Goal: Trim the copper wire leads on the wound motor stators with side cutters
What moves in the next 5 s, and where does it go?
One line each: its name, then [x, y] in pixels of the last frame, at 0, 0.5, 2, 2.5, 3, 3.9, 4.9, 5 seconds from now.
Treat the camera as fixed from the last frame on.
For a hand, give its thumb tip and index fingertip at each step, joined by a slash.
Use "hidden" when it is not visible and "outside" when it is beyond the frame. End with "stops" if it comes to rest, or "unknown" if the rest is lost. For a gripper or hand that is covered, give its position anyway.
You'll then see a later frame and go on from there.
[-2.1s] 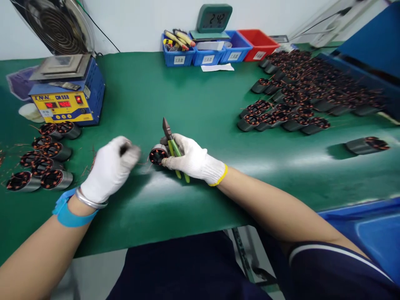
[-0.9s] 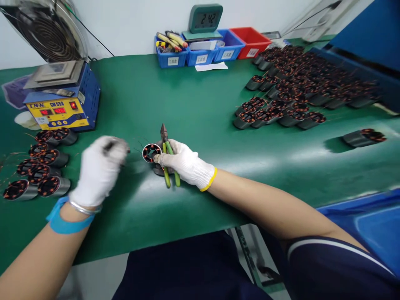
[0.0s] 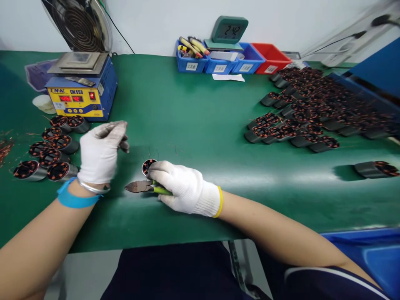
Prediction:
green-handled side cutters: [152, 187] [151, 187] [176, 149] [168, 149] [179, 143] [180, 125] [169, 143] [171, 148]
left hand: [132, 127]/[132, 130] [142, 136]/[142, 140] [152, 160]/[156, 136] [149, 160]/[156, 135] [132, 143]/[129, 116] [157, 156]/[149, 133] [155, 157]/[142, 125] [150, 153]/[142, 127]
right hand: [160, 195]/[146, 176] [157, 195]/[145, 175] [182, 153]/[176, 146] [175, 149]/[168, 141] [178, 151]/[169, 131] [173, 135]/[171, 130] [164, 149]/[157, 136] [165, 156]/[156, 144]

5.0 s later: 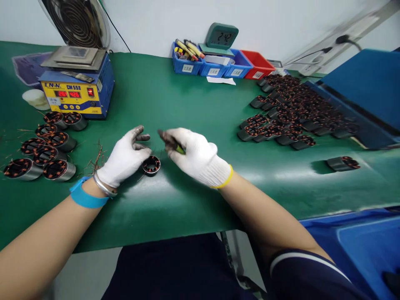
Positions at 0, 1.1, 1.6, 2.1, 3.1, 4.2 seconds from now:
green-handled side cutters: [174, 145] hidden hidden [220, 134] stops
copper-wound motor stator: [59, 170] [59, 170] [59, 170] [59, 170] [152, 165] [149, 161]

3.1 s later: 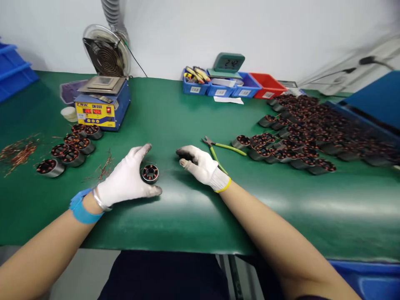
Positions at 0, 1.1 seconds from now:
left hand: [159, 185]/[149, 145] [153, 177]/[143, 143]
right hand: [179, 160]/[177, 152] [146, 164]/[148, 165]

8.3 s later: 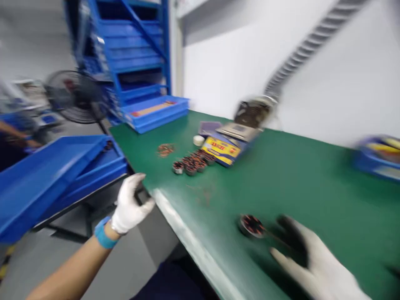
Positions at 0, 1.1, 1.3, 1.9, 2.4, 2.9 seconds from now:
copper-wound motor stator: [252, 226] [260, 224] [261, 224] [263, 227] [259, 220] [274, 216]
left hand: [143, 196]/[136, 173] [250, 229]/[262, 231] [254, 228]/[261, 232] [257, 232]/[260, 234] [249, 227]/[260, 205] [254, 229]/[260, 218]

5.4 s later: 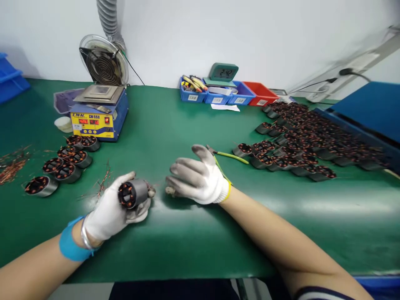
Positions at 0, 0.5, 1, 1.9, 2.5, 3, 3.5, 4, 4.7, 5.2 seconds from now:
green-handled side cutters: [224, 158] [224, 158] [220, 159] [181, 170] [186, 174] [175, 180] [173, 179] [179, 179] [196, 171] [196, 171]
copper-wound motor stator: [132, 193] [153, 196] [142, 193] [145, 196] [145, 196] [145, 196] [145, 196] [147, 195] [164, 180] [162, 181]
left hand: [139, 176]/[146, 188] [157, 200]/[156, 190] [153, 189]/[151, 170] [156, 178]/[147, 162] [155, 177]/[147, 163] [154, 178]/[149, 163] [155, 178]/[150, 163] [150, 200]/[142, 192] [153, 210]/[142, 201] [145, 186]/[143, 177]
right hand: [171, 183]/[166, 178] [170, 184]/[166, 188] [216, 170]/[224, 170] [184, 190]/[185, 158] [193, 182]/[180, 163] [186, 188]/[173, 170] [183, 183]/[171, 170] [174, 187]/[176, 163] [161, 185]/[160, 167] [161, 188]/[161, 166]

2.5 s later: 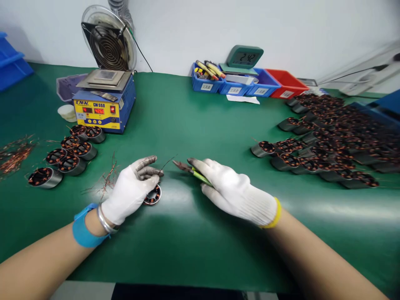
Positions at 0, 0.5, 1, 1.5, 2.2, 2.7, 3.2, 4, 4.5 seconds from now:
green-handled side cutters: [198, 173] [185, 179] [183, 178] [190, 178] [212, 172] stops
copper-wound motor stator: [152, 195] [152, 195] [152, 195] [153, 194] [173, 179] [171, 180] [169, 181] [167, 177] [167, 176]
left hand: [164, 176]/[155, 158] [162, 176]/[156, 159] [164, 177]/[158, 159] [157, 199]/[149, 190] [161, 212]/[150, 202] [153, 185]/[150, 176] unknown
right hand: [205, 182]/[191, 160] [197, 188]/[182, 167] [193, 183]/[181, 167] [184, 187]/[187, 160] [170, 185]/[169, 164] [171, 189]/[170, 163] [168, 189]/[167, 164] [165, 180]/[168, 162] [165, 178]/[169, 161]

